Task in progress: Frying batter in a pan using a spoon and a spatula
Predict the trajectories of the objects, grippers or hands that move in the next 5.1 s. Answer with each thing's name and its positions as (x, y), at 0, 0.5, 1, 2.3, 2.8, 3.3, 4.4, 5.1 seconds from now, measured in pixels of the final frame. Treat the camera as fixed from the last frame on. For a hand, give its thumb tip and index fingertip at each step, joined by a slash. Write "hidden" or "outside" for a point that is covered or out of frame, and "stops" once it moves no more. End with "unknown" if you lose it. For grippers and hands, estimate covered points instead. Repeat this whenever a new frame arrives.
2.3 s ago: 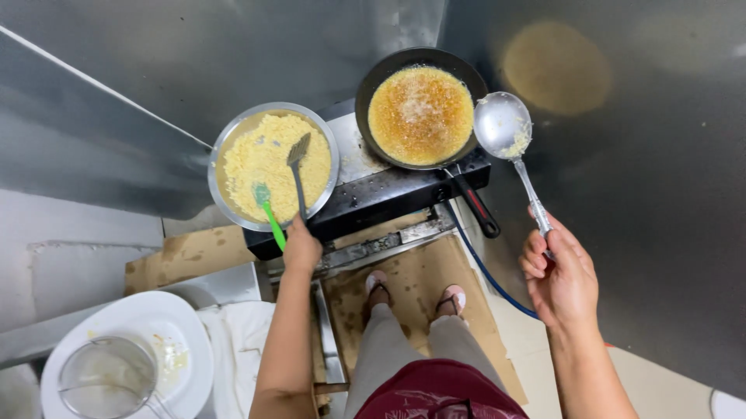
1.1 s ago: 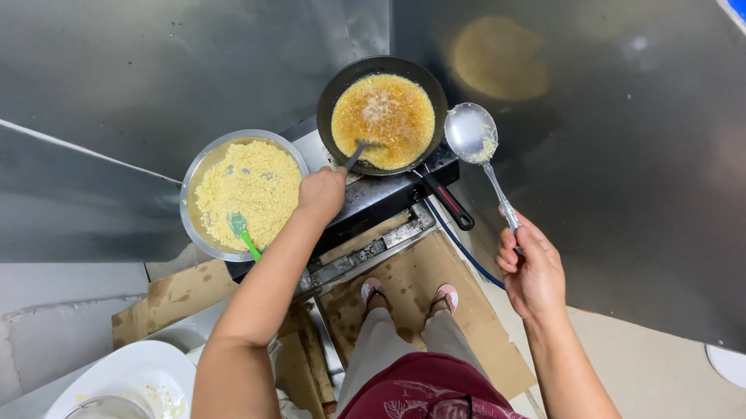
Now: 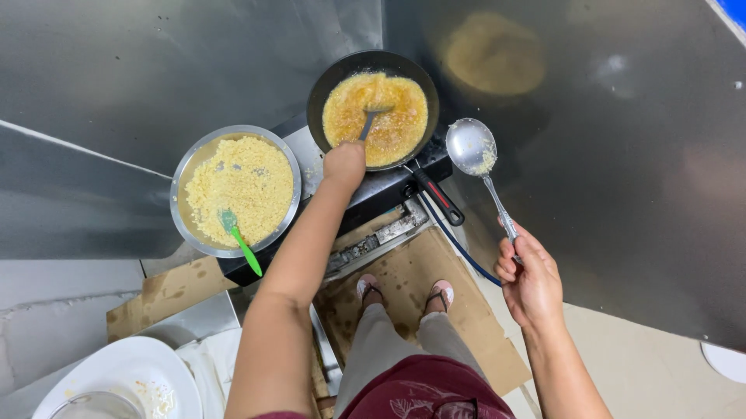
black slotted spatula: (368, 120) (347, 150) (358, 160) (352, 131) (336, 151) (352, 145) (351, 138) (340, 160)
large metal serving spoon: (485, 177) (468, 176) (481, 179) (474, 181) (459, 175) (461, 182) (464, 190) (460, 189)
left hand: (354, 151)/(355, 153) (325, 169)/(330, 175) (333, 180)/(338, 184) (337, 162)/(339, 165) (314, 174)/(317, 180) (335, 174)/(337, 177) (338, 169)/(340, 173) (324, 184)/(326, 189)
right hand: (518, 239)/(505, 218) (503, 237)/(492, 216) (515, 240)/(501, 220) (508, 239)/(495, 219) (491, 230)/(479, 213) (489, 231)/(479, 216) stops

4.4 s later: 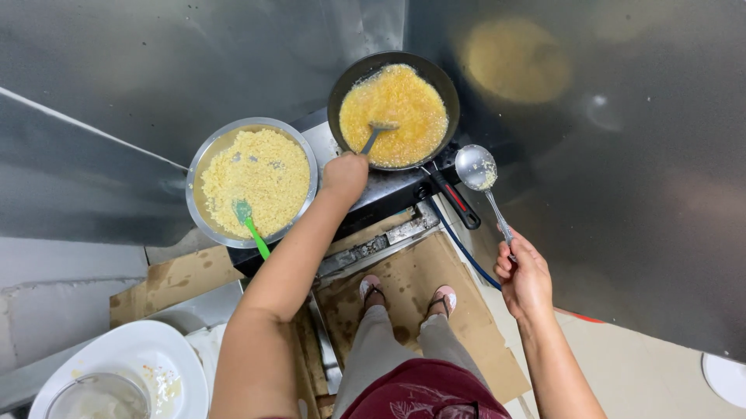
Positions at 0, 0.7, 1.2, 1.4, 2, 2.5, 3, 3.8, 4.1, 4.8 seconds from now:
black slotted spatula: (373, 135) (362, 156) (371, 112) (377, 111) (361, 150) (377, 142) (388, 112) (373, 156) (361, 139) (357, 149)
large metal serving spoon: (486, 192) (482, 190) (490, 197) (489, 197) (474, 195) (478, 198) (486, 202) (469, 196) (470, 192) (442, 168)
left hand: (358, 165)/(359, 169) (344, 178)/(346, 184) (357, 142)/(358, 145) (363, 142)/(363, 144) (342, 178)/(346, 186) (361, 168)/(363, 176) (376, 144)/(375, 146) (348, 178)/(349, 185) (340, 192)/(339, 184) (352, 207)/(352, 197)
right hand: (513, 240)/(503, 225) (510, 238)/(501, 222) (516, 246)/(505, 230) (514, 245)/(505, 229) (501, 241)/(491, 226) (505, 247)/(495, 231) (511, 250)/(500, 234) (498, 244)/(487, 228) (500, 239)/(490, 225) (472, 195)/(463, 185)

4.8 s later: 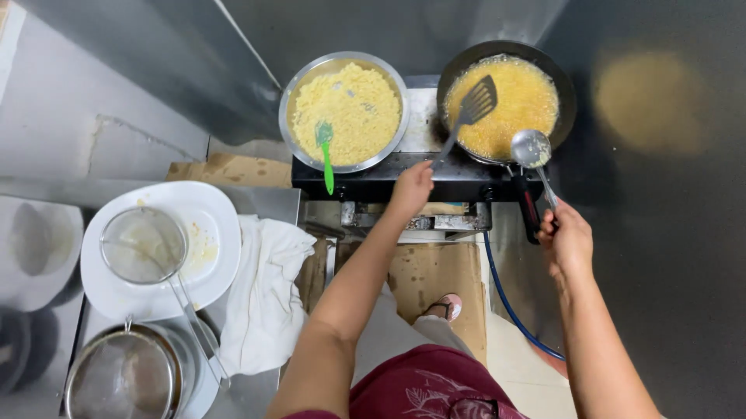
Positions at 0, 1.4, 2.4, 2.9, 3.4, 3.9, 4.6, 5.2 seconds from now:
black slotted spatula: (463, 119) (318, 107) (327, 123) (399, 109) (487, 128) (502, 115) (471, 146) (483, 130)
large metal serving spoon: (540, 170) (351, 120) (362, 109) (442, 110) (521, 138) (533, 133) (567, 161) (577, 218)
left hand: (431, 171)/(434, 162) (306, 152)/(307, 141) (303, 163)/(310, 160) (367, 148)/(375, 143) (454, 179)/(456, 165) (470, 165)/(472, 150) (447, 174)/(444, 172) (468, 156)/(463, 154)
right hand: (557, 207)/(551, 195) (367, 127)/(363, 130) (385, 132)/(383, 126) (461, 141)/(458, 134) (529, 155)/(517, 156) (540, 151)/(534, 145) (586, 194)/(577, 182) (591, 271)/(586, 253)

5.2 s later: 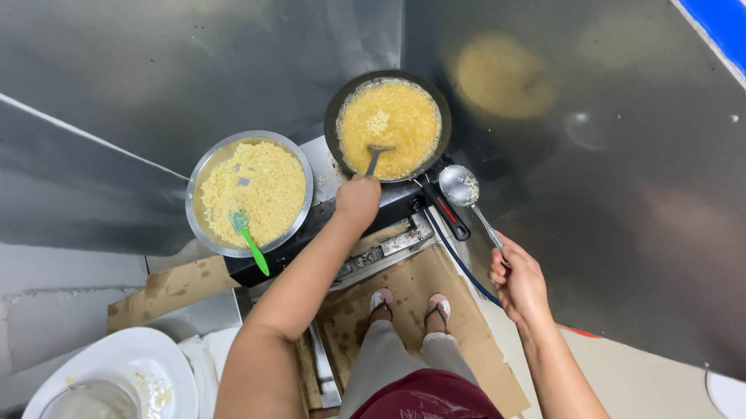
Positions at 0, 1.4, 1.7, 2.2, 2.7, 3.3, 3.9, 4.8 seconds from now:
black slotted spatula: (374, 157) (361, 138) (357, 160) (358, 169) (372, 126) (374, 142) (349, 166) (376, 117)
large metal serving spoon: (473, 206) (455, 218) (448, 217) (452, 219) (464, 225) (462, 223) (448, 220) (466, 227)
left hand: (372, 185)/(368, 184) (348, 167)/(348, 170) (338, 181)/(339, 183) (333, 192)/(336, 193) (355, 151)/(355, 153) (355, 174)/(356, 174) (323, 180)/(325, 188) (361, 144)/(363, 145)
right hand: (503, 247)/(495, 232) (480, 264)/(474, 246) (474, 263)/(468, 245) (479, 265)/(472, 247) (490, 273)/(482, 255) (489, 272)/(482, 253) (477, 266)/(470, 248) (493, 277)/(486, 258)

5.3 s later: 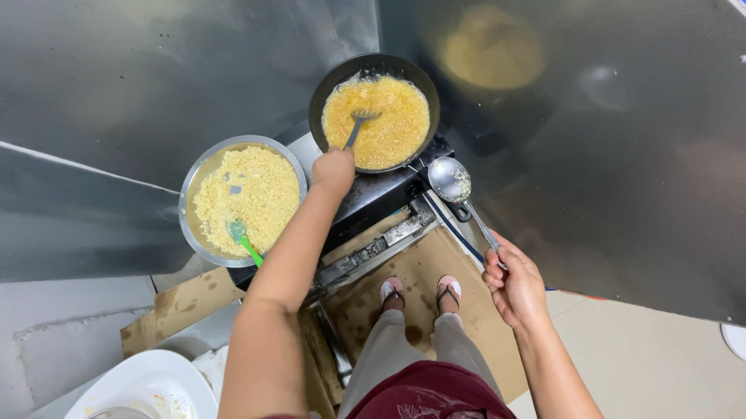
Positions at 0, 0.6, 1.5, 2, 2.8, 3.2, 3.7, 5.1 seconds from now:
black slotted spatula: (357, 125) (340, 155) (361, 104) (355, 124) (344, 171) (358, 138) (358, 102) (361, 157)
large metal serving spoon: (465, 203) (447, 199) (466, 204) (462, 204) (450, 200) (457, 202) (466, 206) (455, 201)
left hand: (344, 159)/(345, 158) (317, 181)/(323, 185) (351, 132)/(350, 135) (343, 157)/(343, 155) (319, 190)/(324, 195) (341, 167)/(342, 167) (353, 135)/(354, 132) (345, 189)/(348, 184)
right hand: (500, 248)/(490, 230) (484, 246)/(474, 227) (500, 253)/(491, 234) (499, 253)/(488, 233) (486, 248)/(476, 229) (493, 251)/(484, 232) (500, 254)/(490, 235) (491, 252)/(481, 232)

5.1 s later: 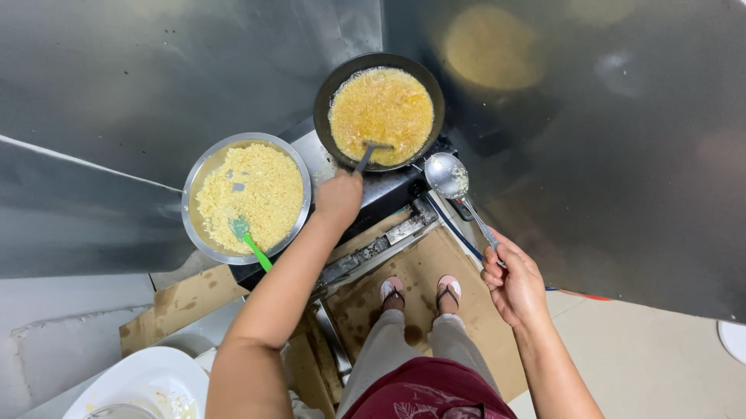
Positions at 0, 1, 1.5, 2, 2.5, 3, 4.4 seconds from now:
black slotted spatula: (367, 154) (377, 137) (376, 133) (374, 130) (374, 130) (374, 128) (379, 135)
left hand: (352, 185)/(354, 181) (370, 174)/(368, 173) (368, 171)/(368, 162) (368, 169)/(366, 169) (370, 168)/(368, 167) (370, 165)/(367, 164) (375, 173)/(373, 173)

